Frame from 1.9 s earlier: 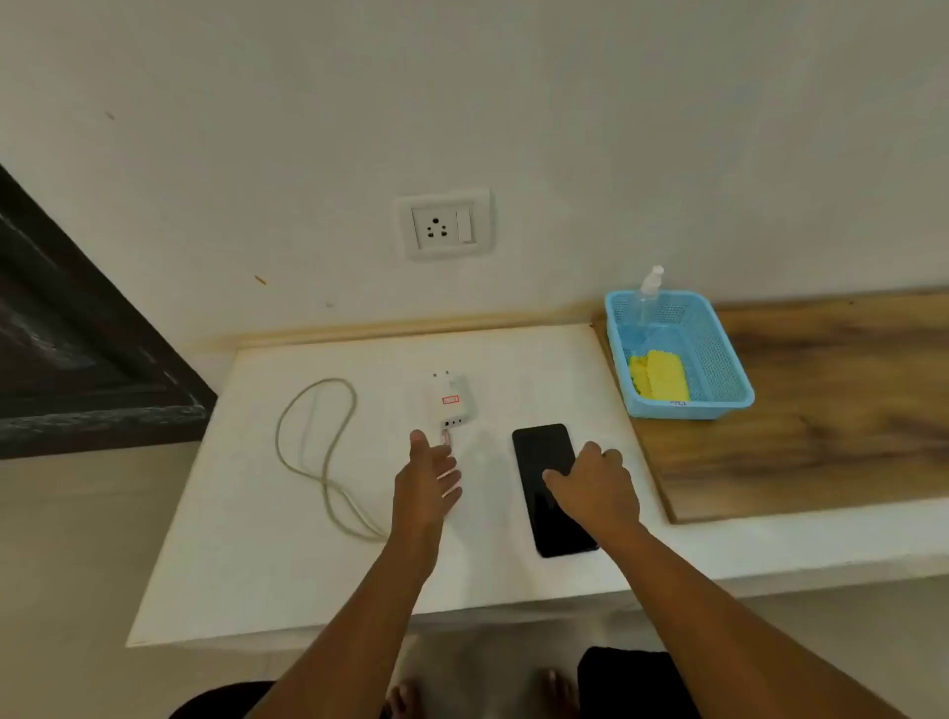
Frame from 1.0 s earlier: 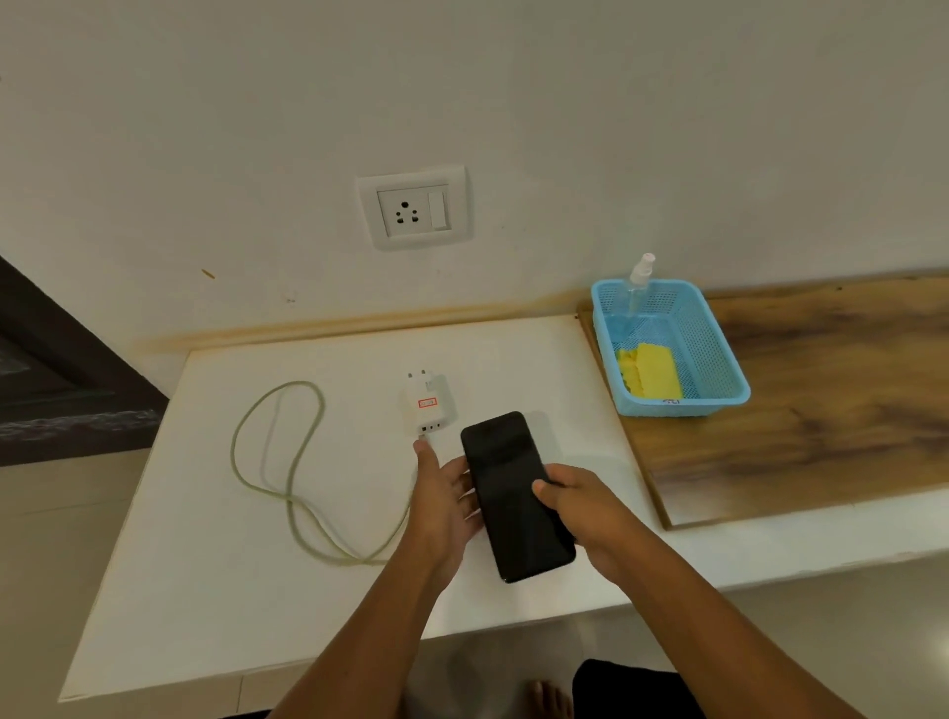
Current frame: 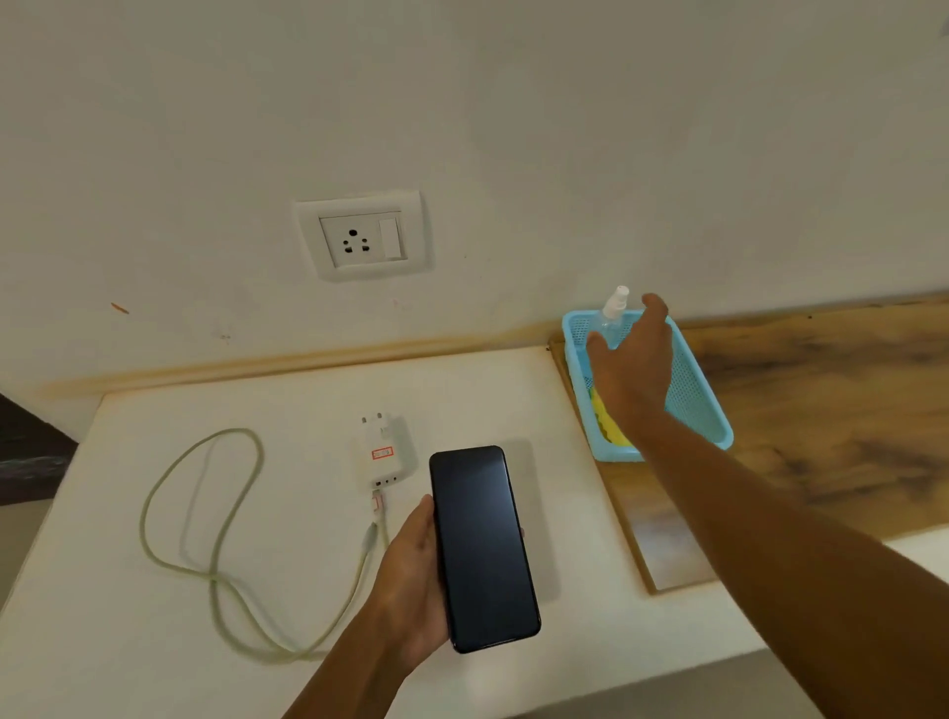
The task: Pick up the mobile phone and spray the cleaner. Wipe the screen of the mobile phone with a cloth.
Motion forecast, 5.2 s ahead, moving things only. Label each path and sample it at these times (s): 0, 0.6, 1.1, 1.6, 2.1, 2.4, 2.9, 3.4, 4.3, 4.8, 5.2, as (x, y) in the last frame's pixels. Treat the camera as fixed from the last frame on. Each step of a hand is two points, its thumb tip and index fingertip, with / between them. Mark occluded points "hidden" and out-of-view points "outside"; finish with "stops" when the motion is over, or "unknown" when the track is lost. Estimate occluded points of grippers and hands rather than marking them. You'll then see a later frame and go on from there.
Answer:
black smartphone: (485, 549) (476, 531) (464, 526) (458, 554) (465, 562) (455, 552) (451, 543) (455, 551) stops
small clear spray bottle: (609, 320) (631, 294) (561, 506) (509, 615) (496, 559) (504, 646) outside (534, 411) (519, 405) (517, 427) (517, 427)
yellow cloth: (608, 420) (608, 420) (608, 420) (608, 420) (608, 420) (608, 420) (608, 420) (608, 420) (608, 420) (618, 408) (620, 398)
left hand: (446, 494)/(493, 502) (438, 489)/(487, 487) (425, 485)/(480, 477) (418, 504)/(474, 506) (419, 511)/(478, 507) (411, 507)/(467, 502) (403, 500)/(454, 500) (412, 508)/(462, 503) (409, 504)/(464, 499) (421, 503)/(476, 494) (430, 505)/(482, 495)
right hand: (594, 331)/(646, 296) (610, 307)/(649, 269) (522, 511)/(545, 390) (486, 579)/(490, 486) (478, 505)/(479, 416) (487, 553)/(497, 446) (503, 638)/(543, 517) (524, 390)/(552, 358) (510, 385)/(551, 354) (631, 421)/(648, 418) (627, 395)/(643, 385)

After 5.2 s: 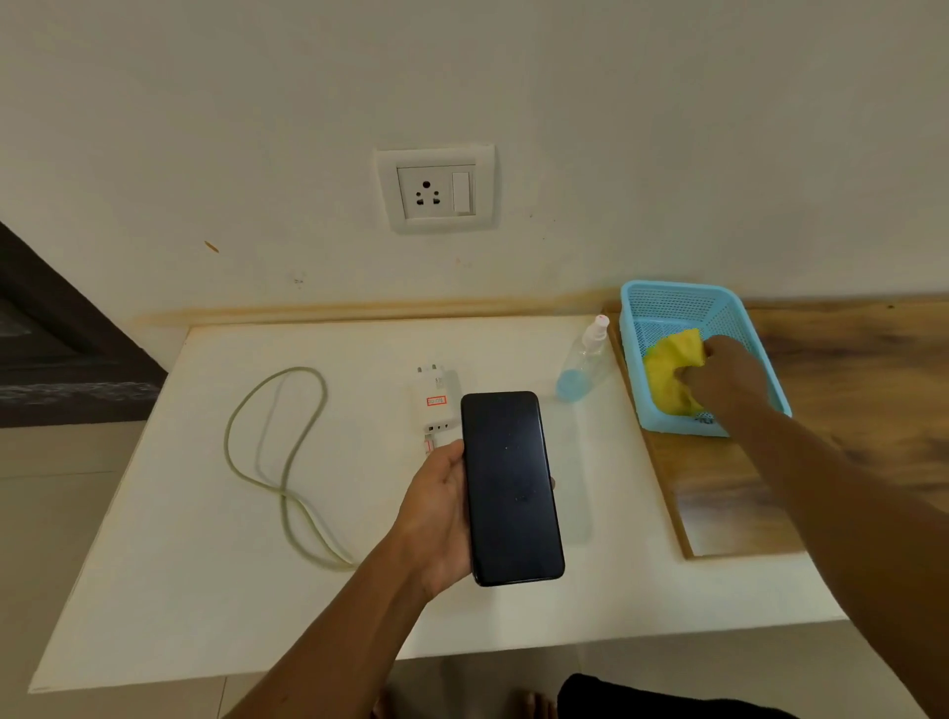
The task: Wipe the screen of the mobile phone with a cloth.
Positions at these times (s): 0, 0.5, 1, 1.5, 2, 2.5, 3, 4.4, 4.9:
black smartphone: (512, 486) (526, 484) (515, 388) (508, 404) (491, 532) (503, 469) (514, 448) (512, 403) (512, 445)
yellow cloth: (675, 371) (544, 414) (514, 440) (511, 456) (489, 366) (536, 382) (507, 500) hidden (559, 513)
left hand: (485, 447)/(533, 444) (485, 433)/(538, 428) (484, 423)/(544, 441) (473, 420)/(538, 432) (475, 422)/(533, 427) (473, 417)/(532, 422) (476, 411)/(550, 413) (481, 409)/(548, 422) (465, 400)/(540, 402)
right hand: (682, 367)/(700, 359) (569, 395)/(563, 341) (495, 481)/(516, 437) (505, 514)/(513, 452) (487, 413)/(484, 374) (541, 421)/(539, 389) (500, 563)/(493, 511) unknown

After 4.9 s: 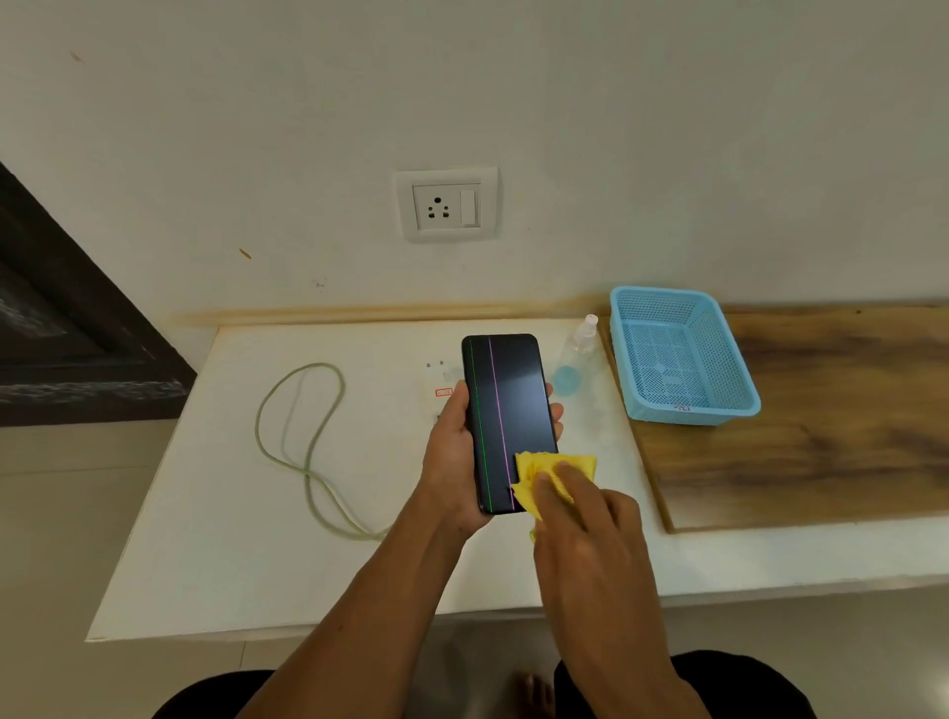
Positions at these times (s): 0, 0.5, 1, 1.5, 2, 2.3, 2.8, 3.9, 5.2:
black smartphone: (512, 422) (515, 433) (502, 504) (518, 424) (507, 425) (511, 434) (514, 360) (505, 429) (503, 429)
yellow cloth: (552, 477) (550, 338) (500, 349) (510, 468) (555, 422) (541, 328) (501, 396) (533, 329) (543, 369)
left hand: (472, 383)/(536, 386) (481, 393)/(537, 404) (486, 396)/(543, 407) (482, 387)/(546, 393) (471, 388)/(533, 391) (481, 390)/(533, 392) (485, 381)/(540, 393) (479, 386)/(532, 388) (466, 388)/(525, 393)
right hand: (532, 547)/(543, 489) (553, 375)/(548, 362) (503, 386)/(501, 358) (479, 512)/(489, 495) (547, 466)/(547, 436) (546, 361)/(540, 351) (522, 493)/(514, 431) (539, 362)/(535, 352) (549, 403)/(538, 384)

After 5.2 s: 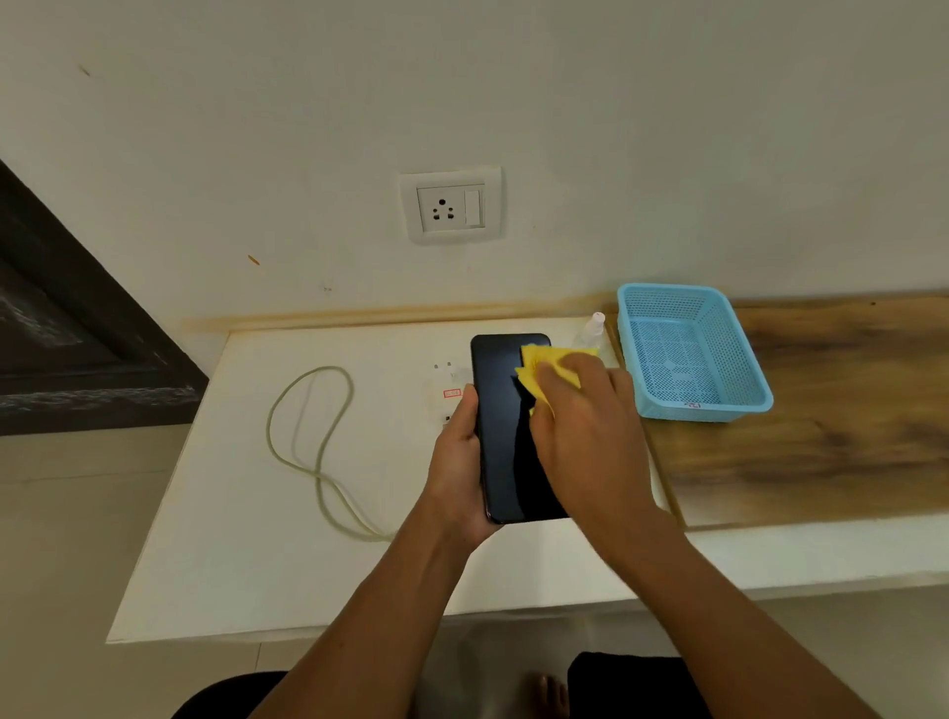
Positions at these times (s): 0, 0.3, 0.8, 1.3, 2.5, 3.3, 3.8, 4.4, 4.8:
black smartphone: (512, 428) (502, 444) (523, 379) (511, 422) (508, 425) (518, 434) (513, 355) (510, 427) (507, 439)
yellow cloth: (550, 368) (522, 332) (510, 417) (552, 468) (506, 469) (550, 333) (500, 387) (555, 466) (639, 437)
left hand: (474, 388)/(533, 392) (482, 393)/(536, 396) (496, 386)/(553, 405) (471, 386)/(536, 387) (473, 394)/(536, 397) (479, 395)/(531, 397) (487, 384)/(535, 398) (473, 389)/(536, 393) (472, 402)/(527, 402)
right hand: (557, 402)/(546, 383) (527, 374)/(523, 358) (496, 467)/(494, 426) (533, 520)/(540, 480) (482, 508)/(494, 489) (552, 366)/(547, 357) (465, 464)/(476, 412) (545, 513)/(549, 477) (633, 452)/(647, 442)

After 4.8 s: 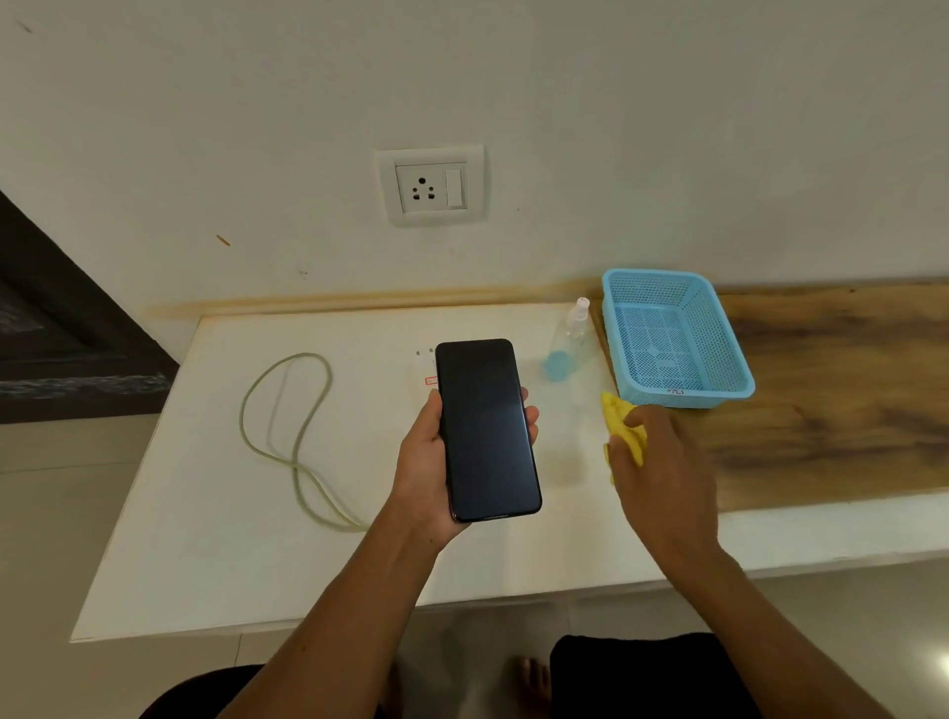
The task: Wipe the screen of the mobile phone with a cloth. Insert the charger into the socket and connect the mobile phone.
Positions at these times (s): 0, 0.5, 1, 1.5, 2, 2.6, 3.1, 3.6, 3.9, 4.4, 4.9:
black smartphone: (488, 428) (496, 434) (493, 441) (524, 498) (524, 501) (520, 499) (501, 502) stops
yellow cloth: (623, 424) (591, 443) (586, 448) (594, 458) stops
white charger adapter: (426, 377) (426, 377) (426, 377) (426, 377) (426, 377) (426, 377) (426, 377) (419, 371) (413, 365) (378, 394) (347, 403)
beige charging cable: (294, 463) (294, 463) (294, 463) (294, 463) (294, 463) (294, 463) (294, 463) (294, 463) (294, 463) (294, 463) (384, 531)
left hand: (453, 390)/(510, 389) (461, 396)/(519, 400) (453, 400)/(513, 402) (486, 456)/(523, 466) (496, 498)/(513, 492) (494, 506)/(498, 507) (487, 505)/(484, 496) (386, 454)/(383, 418) (347, 434)/(353, 408) (387, 385)/(400, 394) (354, 388)/(358, 395)
right hand: (616, 440)/(631, 429) (578, 462)/(595, 460) (575, 465)/(598, 441) (552, 511)/(535, 502) (549, 513)/(544, 508) (544, 518)/(547, 518) (545, 506)/(557, 491) (423, 379)/(454, 373) (417, 383)/(442, 376) (379, 410)/(395, 398) (427, 414)/(440, 414)

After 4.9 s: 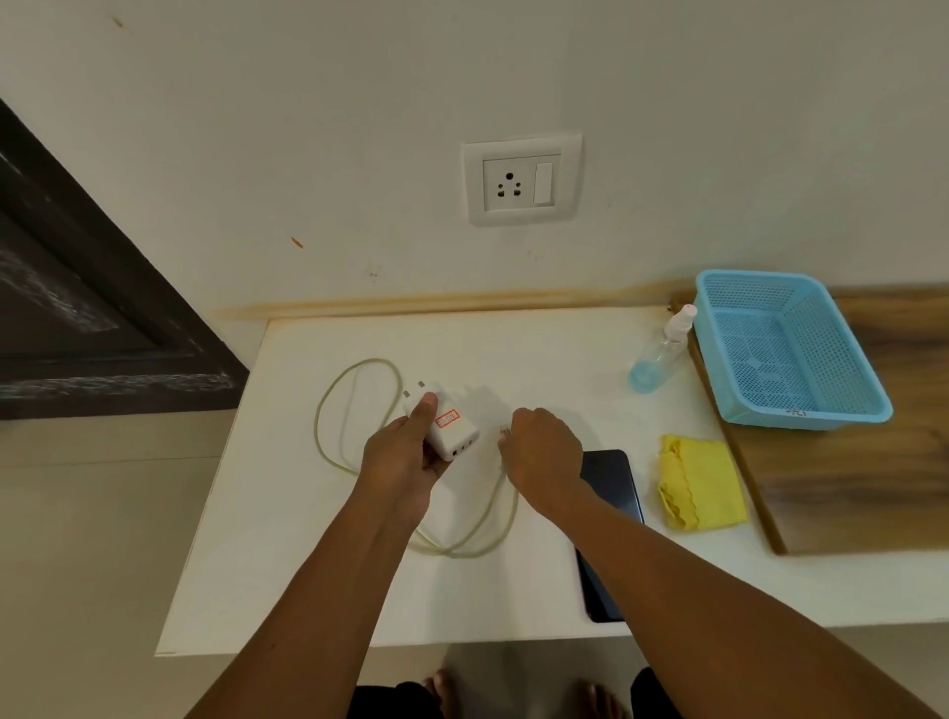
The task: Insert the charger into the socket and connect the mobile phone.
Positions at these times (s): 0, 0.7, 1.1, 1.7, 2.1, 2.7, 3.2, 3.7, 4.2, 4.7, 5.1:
white charger adapter: (445, 424) (452, 400) (459, 401) (469, 392) (483, 405) (519, 366) (519, 228) (514, 222) (512, 216) (510, 204) (507, 202)
beige charging cable: (457, 550) (443, 540) (443, 542) (448, 543) (456, 551) (466, 530) (443, 446) (440, 443) (439, 440) stops
left hand: (437, 401)/(441, 409) (446, 380)/(447, 389) (451, 383)/(452, 388) (464, 376)/(471, 377) (481, 393)/(489, 389) (481, 363)/(499, 375) (412, 415)/(427, 413) (407, 428)/(424, 423) (405, 431)/(421, 424) (408, 432)/(424, 424) (399, 432)/(415, 426)
right hand: (507, 428)/(519, 428) (483, 430)/(481, 439) (483, 434)/(488, 449) (486, 419)/(495, 412) (488, 442)/(507, 433) (495, 386)/(527, 368) (509, 249)/(541, 246) (503, 245)/(535, 237) (502, 237)/(536, 227) (498, 224)/(533, 217) (493, 223)/(527, 211)

